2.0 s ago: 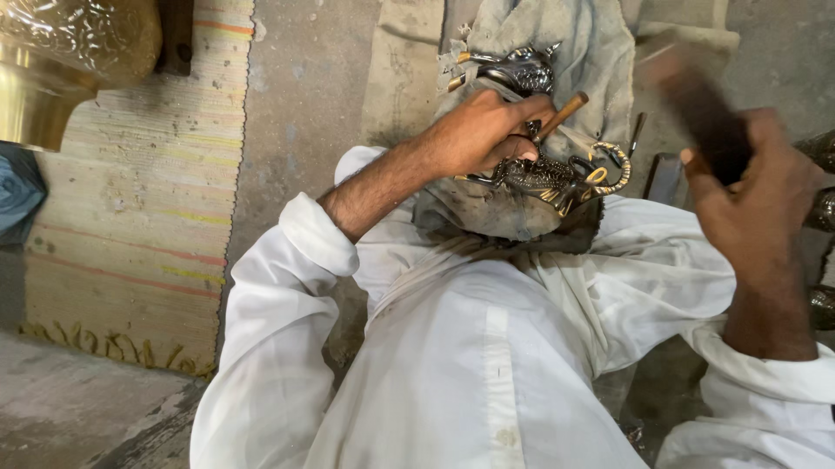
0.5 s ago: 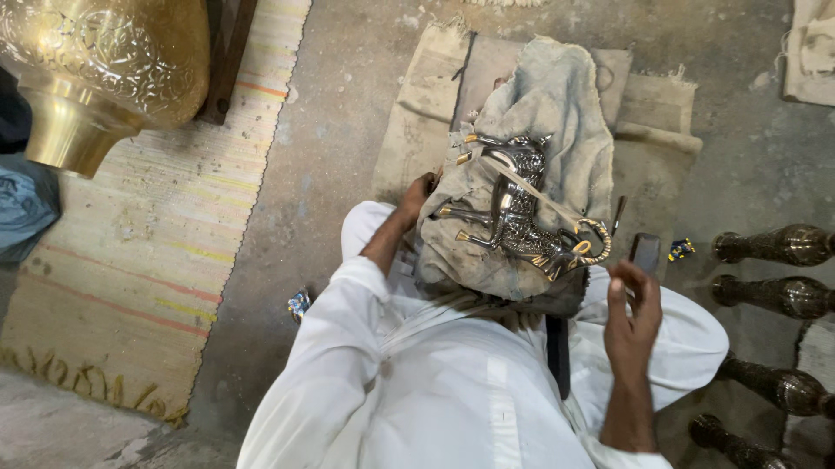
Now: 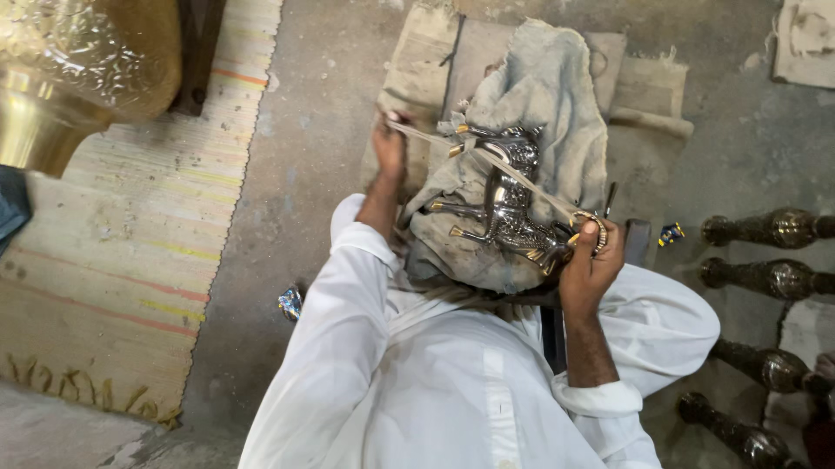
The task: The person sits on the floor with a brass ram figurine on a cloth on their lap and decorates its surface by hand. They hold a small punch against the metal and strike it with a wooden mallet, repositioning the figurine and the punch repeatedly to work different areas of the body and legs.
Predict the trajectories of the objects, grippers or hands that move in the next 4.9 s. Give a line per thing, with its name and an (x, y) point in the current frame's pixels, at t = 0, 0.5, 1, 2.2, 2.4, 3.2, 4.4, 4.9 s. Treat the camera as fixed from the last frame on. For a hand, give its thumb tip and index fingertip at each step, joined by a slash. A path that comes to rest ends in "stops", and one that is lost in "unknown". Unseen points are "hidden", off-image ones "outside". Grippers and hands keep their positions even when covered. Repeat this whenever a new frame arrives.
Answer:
small punch with brown handle: hidden hidden hidden (403, 181) (421, 121) (421, 154) (456, 271) (453, 265)
beige cord strap: (502, 164) (515, 179) (516, 175) (499, 213) (510, 166) (483, 247) (537, 281) (501, 230)
left hand: (392, 97)/(400, 89) (447, 176)/(441, 164) (452, 183)/(444, 171) (424, 192)/(403, 194) (448, 116)/(439, 127) (443, 151)/(428, 143) (474, 291)/(463, 280) (466, 268)/(455, 259)
right hand: (591, 224)/(585, 219) (609, 217)/(595, 213) (598, 190)/(570, 204) (566, 212)/(566, 193) (575, 176)/(563, 167) (554, 268)/(553, 269) (594, 230)/(587, 231) (555, 217)/(549, 220)

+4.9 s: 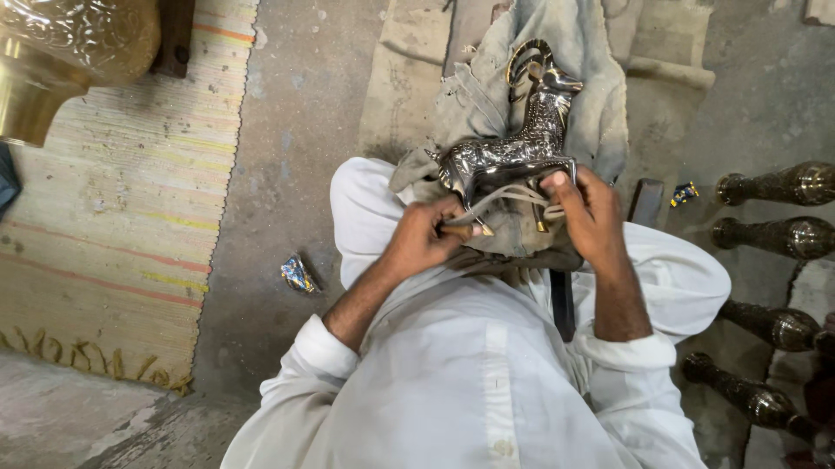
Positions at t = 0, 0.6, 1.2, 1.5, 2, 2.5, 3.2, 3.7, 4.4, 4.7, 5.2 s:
brass ram figurine: (515, 152) (541, 159) (551, 156) (547, 148) (543, 145) (536, 149) stops
small punch with brown handle: (457, 231) (457, 230) (469, 226) (473, 226) (494, 281) (428, 225) (461, 205) (463, 192) hidden hidden hidden
beige cord strap: (506, 194) (512, 215) (529, 215) (528, 212) (542, 227) (505, 212) (539, 192) (540, 192) (497, 183) stops
left hand: (470, 234)/(459, 224) (458, 230)/(463, 209) (489, 233)/(469, 200) (473, 225)/(469, 195) (477, 269)/(482, 260) (434, 232)/(420, 180) (488, 211)/(465, 213) (488, 207)/(479, 196) (398, 97)/(395, 90) (415, 81)/(414, 73) (435, 151)/(436, 149)
right hand: (563, 179)/(557, 183) (596, 191)/(578, 203) (603, 186)/(585, 196) (613, 170)/(594, 181) (618, 161)/(602, 173) (604, 169)/(580, 186) (578, 210)/(582, 205) (602, 181)/(582, 179) (588, 185)/(580, 163) (587, 193)/(580, 171) (596, 197)/(588, 175)

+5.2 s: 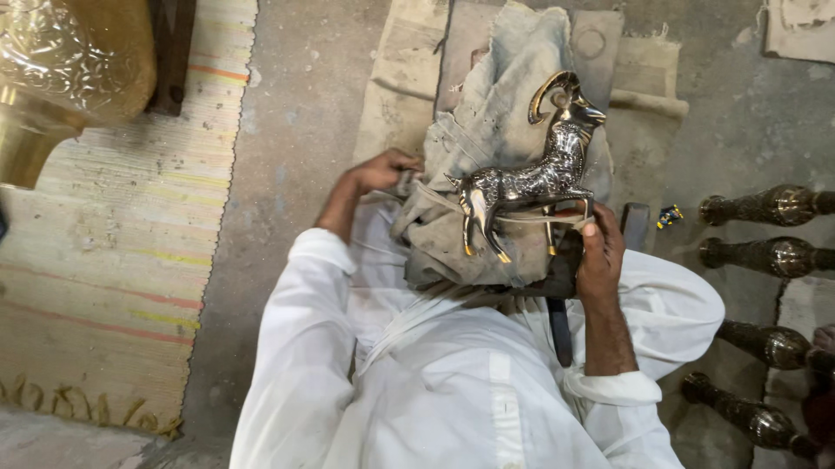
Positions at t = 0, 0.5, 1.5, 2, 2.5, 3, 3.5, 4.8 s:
small punch with brown handle: hidden hidden hidden (399, 145) (485, 107) (507, 112) (512, 122) (479, 131)
dark wooden mallet bar: (558, 330) (558, 330) (558, 330) (558, 330) (617, 279) (655, 148) (568, 56) (553, 79)
beige cord strap: (489, 216) (517, 218) (519, 218) stops
left hand: (427, 179)/(428, 177) (463, 135)/(453, 128) (423, 160)/(428, 148) (410, 154)/(400, 127) (493, 147)/(497, 119) (509, 153)/(518, 124) (512, 159)/(515, 138) (482, 164)/(485, 145)
right hand: (587, 222)/(577, 200) (586, 223)/(577, 201) (581, 226)/(575, 204) (590, 265)/(587, 247) (632, 267)/(612, 262) (674, 200)/(676, 173) (659, 105)/(650, 67) (638, 103)/(624, 58)

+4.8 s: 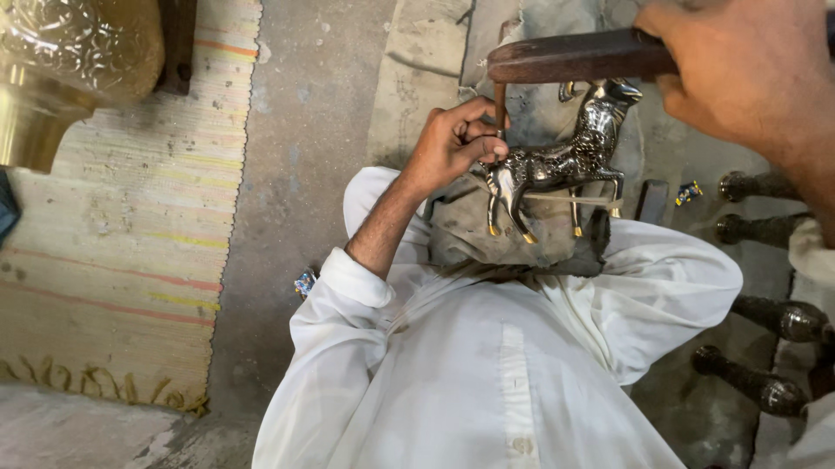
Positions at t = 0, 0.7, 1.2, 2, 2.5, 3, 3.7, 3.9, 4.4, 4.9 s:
small punch with brown handle: (500, 107) (487, 111) (485, 116) (481, 115) (486, 123) (489, 133) (486, 135) (489, 139) (494, 147) (497, 150)
dark wooden mallet bar: (607, 55) (647, 38) (604, 74) (629, 73) (645, 80) (631, 102) (635, 107) (633, 110) (639, 112) (664, 83)
left hand: (503, 141)/(506, 122) (496, 145)/(487, 124) (493, 149)/(483, 127) (494, 152)/(480, 124) (494, 157)/(482, 130) (490, 157)/(483, 134) (495, 163)/(480, 140) (498, 163)/(483, 143) (501, 170)/(489, 153) (504, 175)/(488, 159)
right hand: (671, 75)/(659, 27) (649, 88)/(673, 53) (663, 93)/(669, 69) (652, 94)/(661, 64) (648, 101)/(659, 74) (662, 107)/(659, 77) (660, 108)/(668, 84) (662, 113)/(669, 89) (670, 110)/(672, 71) (672, 119)/(674, 94)

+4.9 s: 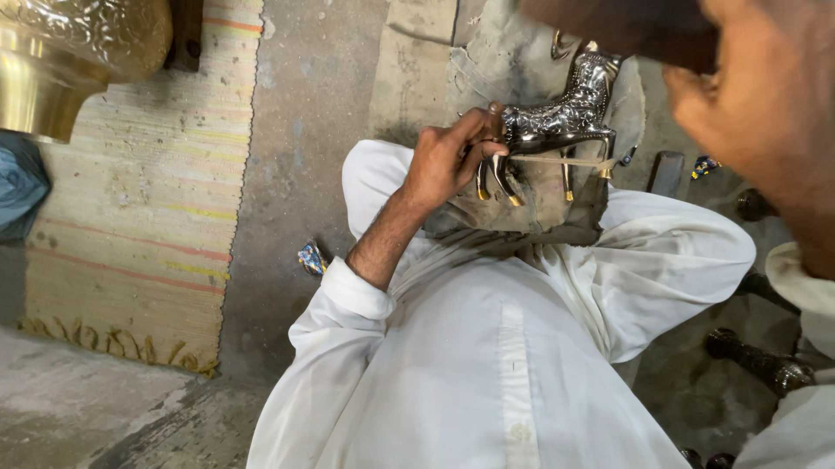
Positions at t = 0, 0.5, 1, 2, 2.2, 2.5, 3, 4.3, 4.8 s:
small punch with brown handle: (494, 120) (498, 119) (501, 124) (504, 123) (508, 133) (487, 135) (506, 112) (503, 127) (500, 126)
dark wooden mallet bar: (639, 23) (621, 61) (624, 83) (635, 75) (624, 90) (621, 101) (625, 93) (628, 98) (622, 88)
left hand: (501, 146)/(486, 128) (504, 148)/(488, 127) (503, 149)/(490, 133) (512, 156)/(490, 134) (513, 160)/(495, 138) (501, 153)/(484, 138) (511, 135)/(499, 109) (488, 145)/(493, 116) (503, 144)/(491, 124)
right hand: (673, 79)/(673, 50) (691, 99)/(685, 61) (686, 106)/(686, 63) (692, 106)/(695, 63) (698, 112)/(703, 77) (681, 124)/(684, 93) (645, 129)/(662, 97) (704, 122)/(699, 80) (699, 126)/(701, 78)

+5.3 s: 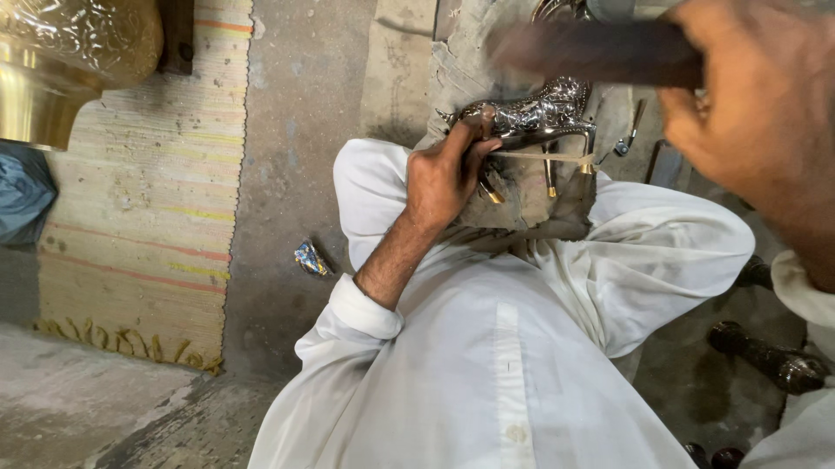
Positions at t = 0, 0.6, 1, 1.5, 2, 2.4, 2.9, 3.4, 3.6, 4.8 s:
small punch with brown handle: (487, 124) (476, 137) (476, 139) (474, 143) (483, 135) (465, 104) (478, 118) (479, 111) (479, 112) (465, 42)
dark wooden mallet bar: (613, 53) (587, 87) (584, 91) (581, 95) (597, 73) (609, 82) (596, 71) (599, 54) (593, 58) (621, 59)
left hand: (493, 141)/(477, 125) (484, 149)/(476, 129) (489, 154)/(477, 134) (485, 156)/(474, 134) (484, 160)/(475, 129) (484, 133)/(463, 116) (496, 135)/(481, 110) (492, 140)/(479, 105) (491, 141)/(474, 113) (478, 85)/(479, 52)
right hand: (677, 93)/(669, 56) (670, 87)/(668, 58) (672, 95)/(656, 62) (656, 94)/(655, 59) (674, 99)/(653, 61) (636, 122)/(648, 88) (671, 84)/(671, 52) (681, 84)/(670, 46) (653, 81)/(653, 35) (642, 107)/(669, 78)

